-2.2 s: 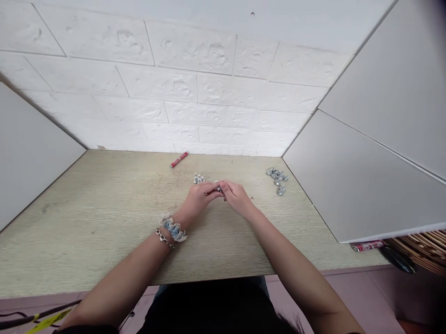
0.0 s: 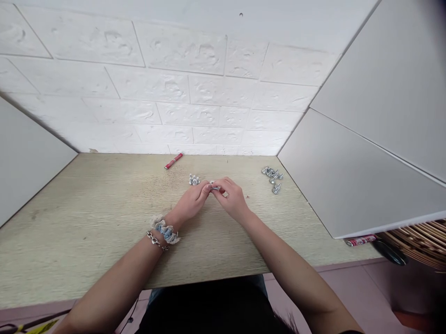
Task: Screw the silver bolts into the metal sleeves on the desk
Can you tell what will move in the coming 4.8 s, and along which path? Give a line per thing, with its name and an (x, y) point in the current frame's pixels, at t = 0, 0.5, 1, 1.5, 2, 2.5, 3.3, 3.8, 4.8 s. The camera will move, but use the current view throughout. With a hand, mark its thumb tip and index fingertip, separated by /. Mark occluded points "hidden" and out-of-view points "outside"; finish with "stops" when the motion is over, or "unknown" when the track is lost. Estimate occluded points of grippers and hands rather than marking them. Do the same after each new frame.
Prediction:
right hand: (214, 190)/(210, 189) (215, 190)/(214, 190) (215, 188)/(216, 196) (213, 191)/(213, 191) (221, 180)/(213, 196) (213, 187)/(210, 189) (217, 183)/(210, 196) (219, 186)/(213, 189) (214, 184)/(216, 199)

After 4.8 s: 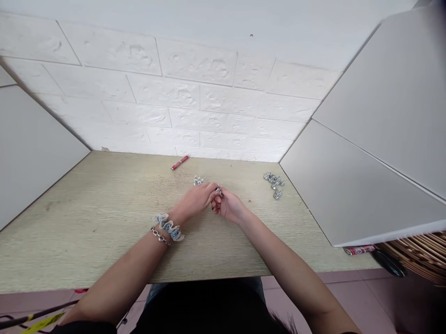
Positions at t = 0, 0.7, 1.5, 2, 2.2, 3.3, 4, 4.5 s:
right hand: (218, 186)/(219, 201) (218, 187)/(216, 198) (222, 185)/(216, 194) (221, 187)/(216, 189) (220, 184)/(219, 201) (218, 187)/(219, 199) (219, 190)/(217, 195) (218, 186)/(222, 203)

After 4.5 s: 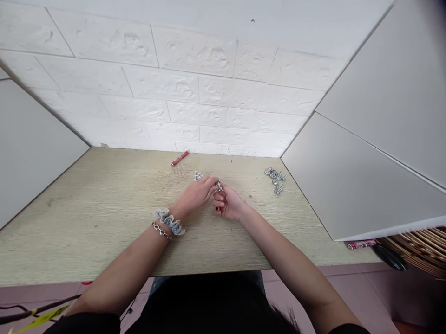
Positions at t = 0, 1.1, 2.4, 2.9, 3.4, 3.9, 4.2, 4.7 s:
right hand: (218, 182)/(222, 198) (221, 180)/(218, 199) (219, 181)/(219, 198) (219, 181)/(222, 195) (220, 181)/(215, 190) (219, 185)/(218, 184) (220, 184)/(215, 188) (217, 185)/(221, 195)

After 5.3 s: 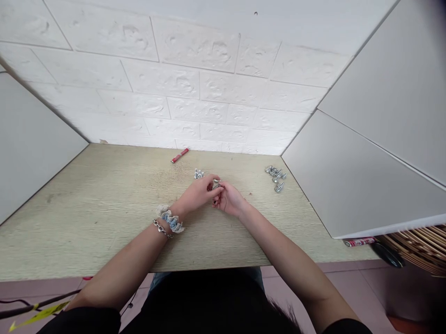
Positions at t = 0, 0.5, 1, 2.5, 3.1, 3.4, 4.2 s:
left hand: (221, 189)/(221, 182) (221, 187)/(222, 184) (210, 169)/(210, 171) (213, 173)/(214, 180) (215, 176)/(220, 182) (220, 177)/(221, 185) (214, 172)/(211, 177)

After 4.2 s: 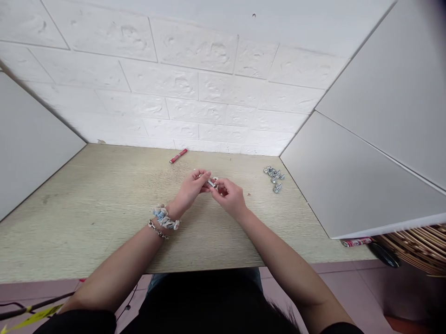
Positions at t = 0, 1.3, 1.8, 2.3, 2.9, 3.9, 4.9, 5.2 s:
silver bolt with metal sleeve: (211, 184) (214, 181) (214, 182) (193, 169) (192, 173) stops
left hand: (213, 172)/(210, 177) (213, 175)/(216, 180) (214, 176)/(217, 181) (194, 165)/(193, 170) (191, 173)/(190, 175) (193, 175)/(194, 177) (193, 176)/(191, 183) (194, 175)/(191, 183)
right hand: (212, 190)/(213, 185) (213, 187)/(217, 183) (218, 183)/(216, 181) (221, 185)/(220, 185) (224, 182)/(224, 183) (224, 176)/(219, 171) (218, 181)/(216, 174) (213, 182)/(215, 176)

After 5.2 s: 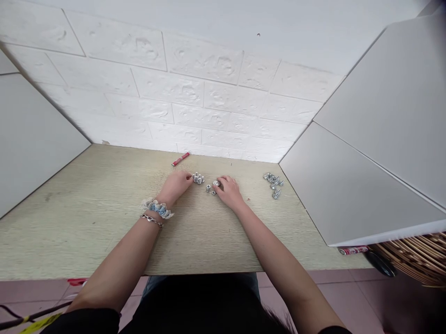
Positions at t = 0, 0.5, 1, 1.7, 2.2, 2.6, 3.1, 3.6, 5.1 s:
silver bolt with metal sleeve: (276, 194) (276, 194) (276, 194) (276, 194) (276, 194) (276, 190) (275, 186) (273, 183) (218, 185)
left hand: (196, 178)/(192, 186) (195, 178)/(194, 182) (195, 176)/(193, 181) (195, 176)/(191, 185) (195, 176)/(192, 186) (194, 177)/(193, 182) (194, 176)/(191, 184) (188, 173)/(187, 182) (219, 189)/(221, 184)
right hand: (214, 186)/(215, 180) (215, 184)/(216, 183) (213, 185)/(214, 182) (214, 185)/(215, 184) (216, 183)/(217, 178) (267, 174)/(265, 172) (275, 190)/(274, 187) (275, 189)/(271, 183) (219, 182)/(216, 190)

